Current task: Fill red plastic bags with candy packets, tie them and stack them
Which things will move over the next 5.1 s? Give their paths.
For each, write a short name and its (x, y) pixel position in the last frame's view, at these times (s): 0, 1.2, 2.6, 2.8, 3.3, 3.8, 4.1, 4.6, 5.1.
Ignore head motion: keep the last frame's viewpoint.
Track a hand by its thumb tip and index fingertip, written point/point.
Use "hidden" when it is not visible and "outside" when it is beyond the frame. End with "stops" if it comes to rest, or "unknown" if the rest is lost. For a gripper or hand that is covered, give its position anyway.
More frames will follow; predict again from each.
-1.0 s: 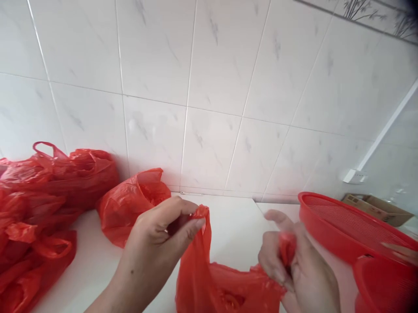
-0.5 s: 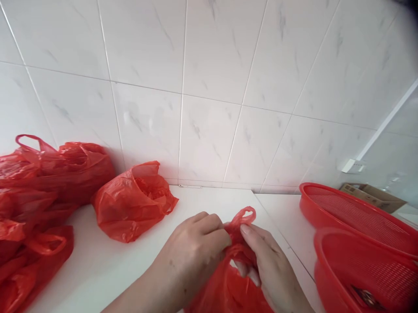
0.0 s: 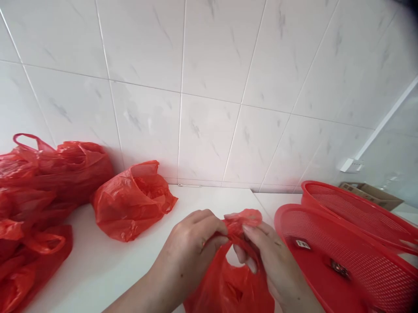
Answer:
red plastic bag: (229, 285) (227, 272) (30, 252) stops
red plastic bag holding spare bags: (133, 202) (133, 202) (133, 202) (133, 202) (163, 202) (189, 247) (184, 245) (167, 194) (164, 196)
red plastic bag: hidden hidden hidden hidden hidden hidden hidden (244, 228) (207, 281)
left hand: (218, 235)/(227, 244) outside (79, 215)/(75, 205) (131, 190)/(120, 171) (157, 219)/(172, 194) (159, 240)/(176, 213) (172, 285)/(194, 232) (176, 210)/(180, 197) (205, 267)/(209, 241)
right hand: (241, 222)/(227, 233) (230, 222)/(227, 216) (231, 229)/(228, 231) (231, 229)/(228, 231) (230, 226)/(225, 221) (214, 238)/(209, 231) (213, 248)/(210, 246) (248, 232)/(242, 238) (228, 282)/(218, 275)

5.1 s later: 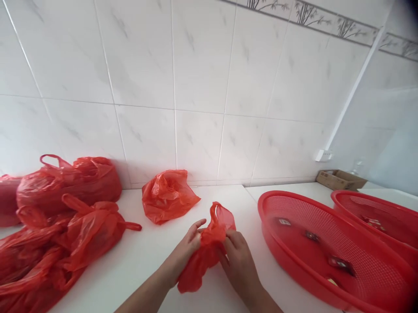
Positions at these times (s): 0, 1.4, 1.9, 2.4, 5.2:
red plastic bag: (208, 246) (215, 259) (201, 273) (210, 272) hidden
left hand: (205, 234)/(208, 221) (186, 229)/(187, 224) (179, 243)/(176, 236) (212, 274)/(211, 264) unknown
right hand: (224, 247)/(216, 243) (271, 281)/(264, 274) (237, 290)/(226, 290) (223, 304)/(211, 267) unknown

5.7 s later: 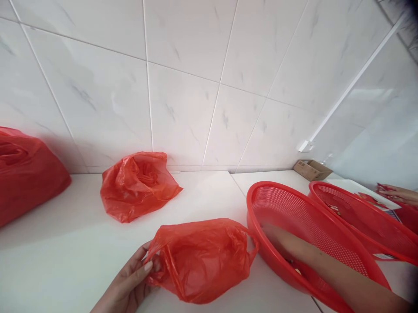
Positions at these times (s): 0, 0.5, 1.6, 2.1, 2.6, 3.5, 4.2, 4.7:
red plastic bag: (201, 259) (203, 257) (201, 259) (199, 260) (198, 261) (204, 255) (187, 244) (183, 249)
handful of dark and red candy packets: hidden (272, 213) (196, 262) (196, 262) (196, 262) (195, 254) hidden hidden
handful of red and gold candy packets: (296, 269) (296, 269) hidden (276, 221) (205, 259) hidden hidden hidden

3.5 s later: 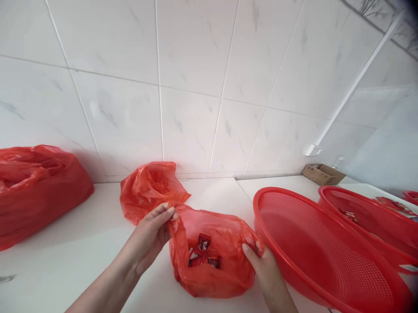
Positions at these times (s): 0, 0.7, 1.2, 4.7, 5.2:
red plastic bag: (212, 254) (197, 239) (195, 244) hidden outside
left hand: (176, 209)/(173, 211) (152, 192)/(151, 196) (172, 205)/(170, 208) unknown
right hand: (245, 240)/(242, 236) (258, 196)/(259, 197) (237, 190)/(218, 193) unknown

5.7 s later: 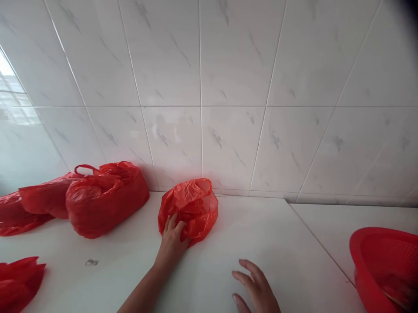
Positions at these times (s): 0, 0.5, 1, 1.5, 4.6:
red plastic bag holding spare bags: (189, 210) (207, 225) (191, 235) (169, 205) (169, 205)
red plastic bag: hidden hidden (216, 235) (247, 237) (246, 304)
left hand: (185, 237)/(186, 228) (199, 251)/(201, 238) (180, 240)/(184, 226) (203, 242)/(200, 222) (220, 312)/(221, 309)

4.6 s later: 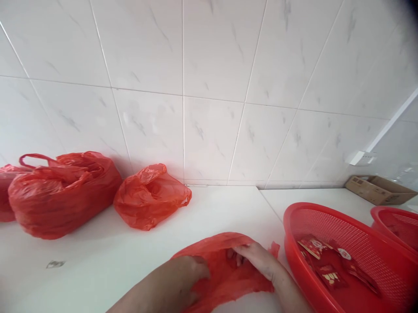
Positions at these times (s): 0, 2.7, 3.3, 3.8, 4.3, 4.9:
handful of red candy packets: (320, 254) (312, 219) (213, 258) stops
small red candy packets: (361, 276) hidden hidden hidden (310, 243) (224, 240)
left hand: (201, 280)/(201, 277) (187, 265)/(190, 237) stops
right hand: (232, 243)/(228, 253) (309, 224)/(300, 211) (272, 225)/(262, 212) unknown

